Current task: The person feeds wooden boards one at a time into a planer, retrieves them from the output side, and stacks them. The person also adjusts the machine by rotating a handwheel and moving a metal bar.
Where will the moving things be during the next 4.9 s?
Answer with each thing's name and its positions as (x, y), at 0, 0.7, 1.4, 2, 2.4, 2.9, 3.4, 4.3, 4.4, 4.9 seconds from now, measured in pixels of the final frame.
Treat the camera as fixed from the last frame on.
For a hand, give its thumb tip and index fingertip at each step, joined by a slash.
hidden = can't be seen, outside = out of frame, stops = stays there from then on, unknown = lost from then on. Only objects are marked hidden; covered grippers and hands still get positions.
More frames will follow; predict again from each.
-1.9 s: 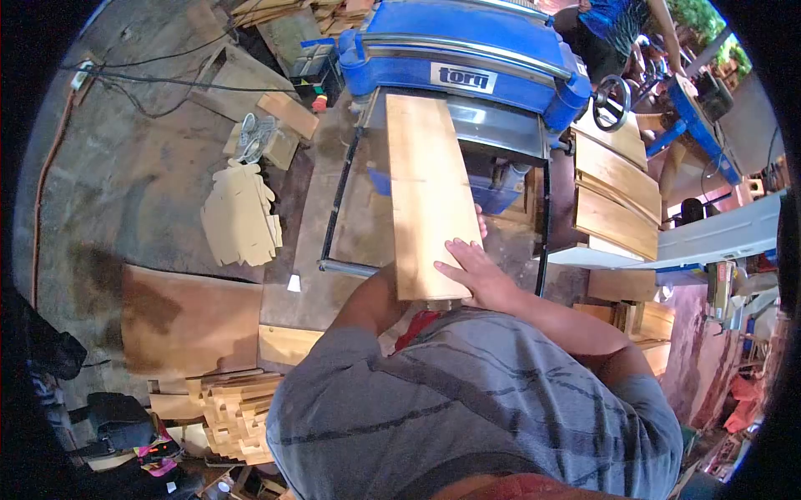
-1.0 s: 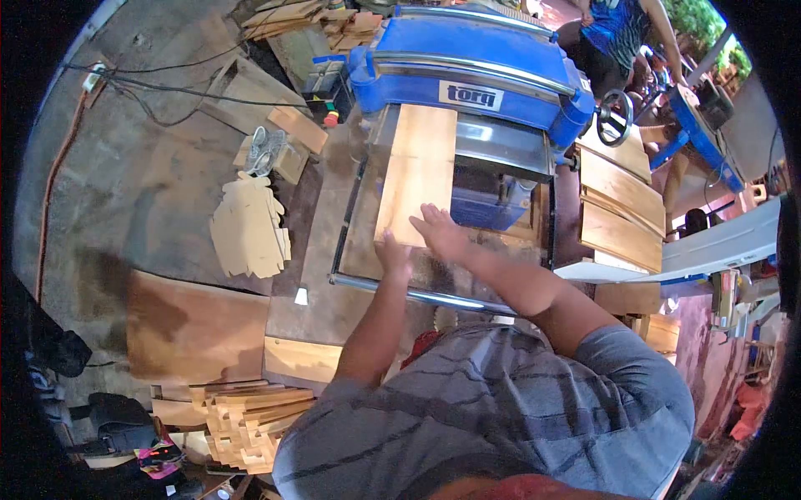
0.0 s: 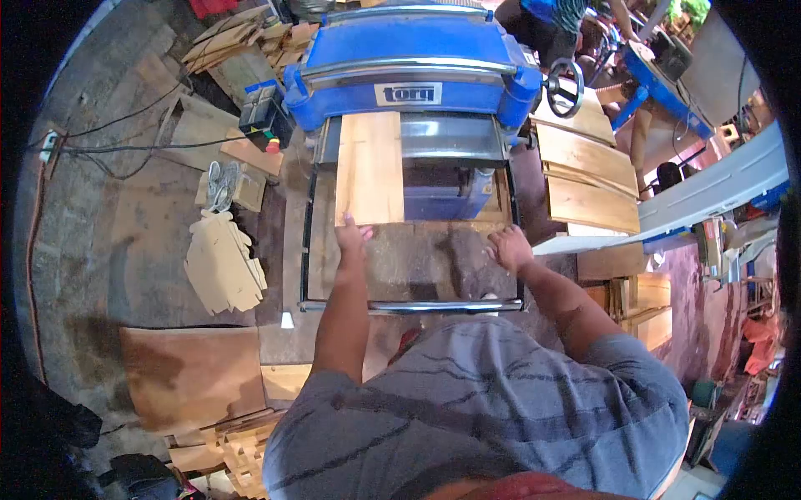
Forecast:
pale wooden board: (370, 167) (372, 158) (372, 147) (368, 140) (365, 131) (365, 131) (365, 131) hidden hidden hidden
golden-grained wooden board: (586, 156) (586, 156) (586, 156) (586, 156) (586, 156) (588, 159) (593, 157) (570, 148) (488, 159) (392, 240)
left hand: (348, 214)/(348, 214) (346, 193)/(351, 196) (349, 172)/(354, 176) (350, 158)/(357, 171) (513, 186)/(506, 196) (506, 189)/(503, 191) (509, 187)/(505, 191) (561, 182)/(554, 166) (498, 176)/(506, 163) (382, 233)/(418, 225)
right hand: (488, 250)/(493, 239) (491, 250)/(498, 244) (492, 248)/(498, 247) (491, 249)/(497, 246) (542, 214)/(541, 213) (548, 156)/(541, 160) (557, 165)/(553, 167) (574, 300)/(581, 264) (528, 313)/(538, 264) (438, 325)/(408, 303)

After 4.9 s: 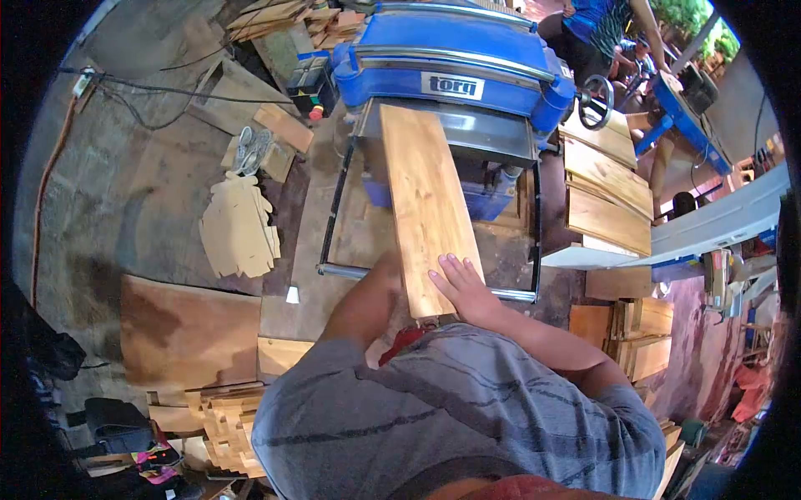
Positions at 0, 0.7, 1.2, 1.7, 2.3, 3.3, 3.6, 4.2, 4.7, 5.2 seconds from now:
golden-grained wooden board: (428, 206) (413, 178) (404, 160) (406, 154) (410, 146) (416, 134) (422, 119) stops
wooden board with a dark knot: (608, 177) (608, 177) (608, 177) (608, 177) (608, 177) (608, 177) (608, 177) (610, 178) (621, 192) (636, 216)
left hand: (418, 201)/(451, 200) (389, 241)/(383, 228) (374, 201)/(366, 193) (376, 185)/(371, 181) (418, 176)/(407, 155) (435, 150)/(418, 137) (551, 192)/(548, 177) (554, 207)/(552, 204) (555, 208)/(553, 206) (574, 198)/(568, 202)
right hand: (457, 300)/(433, 272) (418, 259)/(404, 233) (401, 224)/(388, 197) (405, 213)/(393, 180) (526, 234)/(536, 215) (532, 239)/(532, 223) (547, 227)/(557, 205) (572, 169)/(564, 173) (597, 214)/(591, 213) (634, 256)/(630, 249)

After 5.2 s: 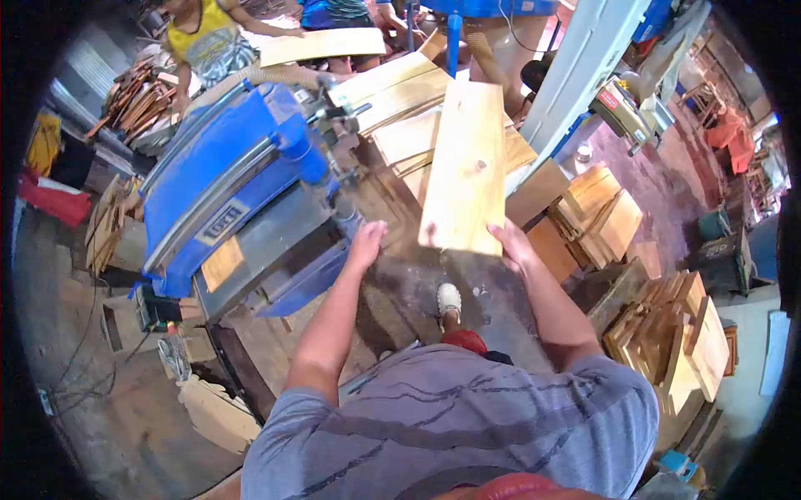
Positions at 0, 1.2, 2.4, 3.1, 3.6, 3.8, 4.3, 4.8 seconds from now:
wooden board with a dark knot: (467, 169) (259, 367) (243, 319) (241, 306) (239, 293) (226, 276) stops
smooth pinkish wooden board: (407, 137) (407, 137) (407, 137) (407, 137) (407, 137) (407, 137) (407, 137) (437, 118)
left hand: (383, 224)/(386, 227) (268, 359)/(280, 362) (251, 367)/(262, 367) (244, 344)/(251, 345) (243, 334)/(231, 332) (295, 310)/(280, 296) (373, 234)/(368, 231) (369, 238)/(367, 235)
right hand: (486, 226)/(481, 216) (323, 433)/(281, 432) (274, 365)/(250, 353) (295, 358)/(270, 337) (417, 337)/(422, 308) (439, 300)/(449, 274) (430, 232)/(433, 212) (393, 165)/(385, 155)

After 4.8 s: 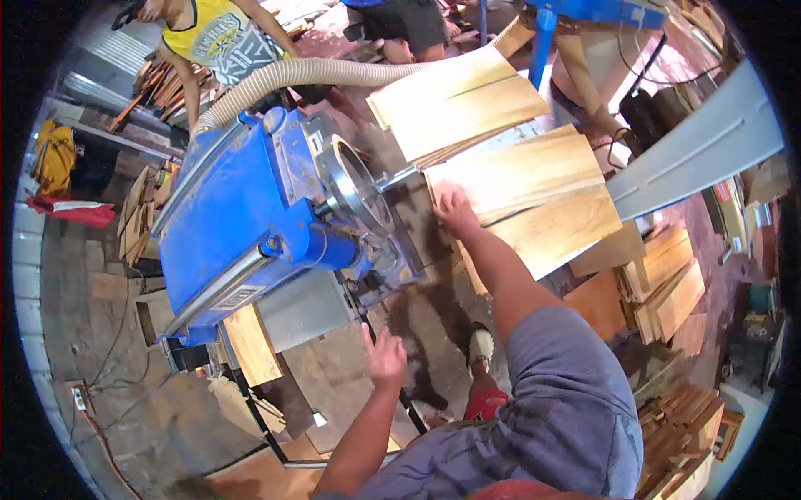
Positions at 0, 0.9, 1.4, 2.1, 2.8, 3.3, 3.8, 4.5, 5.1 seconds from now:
smooth pinkish wooden board: (511, 172) (517, 226) (508, 314) (314, 448) (289, 415) (273, 397) (266, 377) (259, 379) (255, 372)
left hand: (398, 345)/(397, 342) (398, 346)/(396, 342) (377, 358)/(402, 350) (264, 482)/(269, 449) (279, 449)/(272, 427) (321, 469)/(299, 452) (309, 439)/(293, 423) (299, 425)/(281, 405) (290, 411)/(274, 390)
right hand: (446, 222)/(437, 206) (472, 315)/(461, 303) outside outside (320, 457)/(320, 446) (306, 425)/(308, 429) (303, 399)/(308, 398) (410, 401)/(420, 387) (409, 401)/(421, 396)

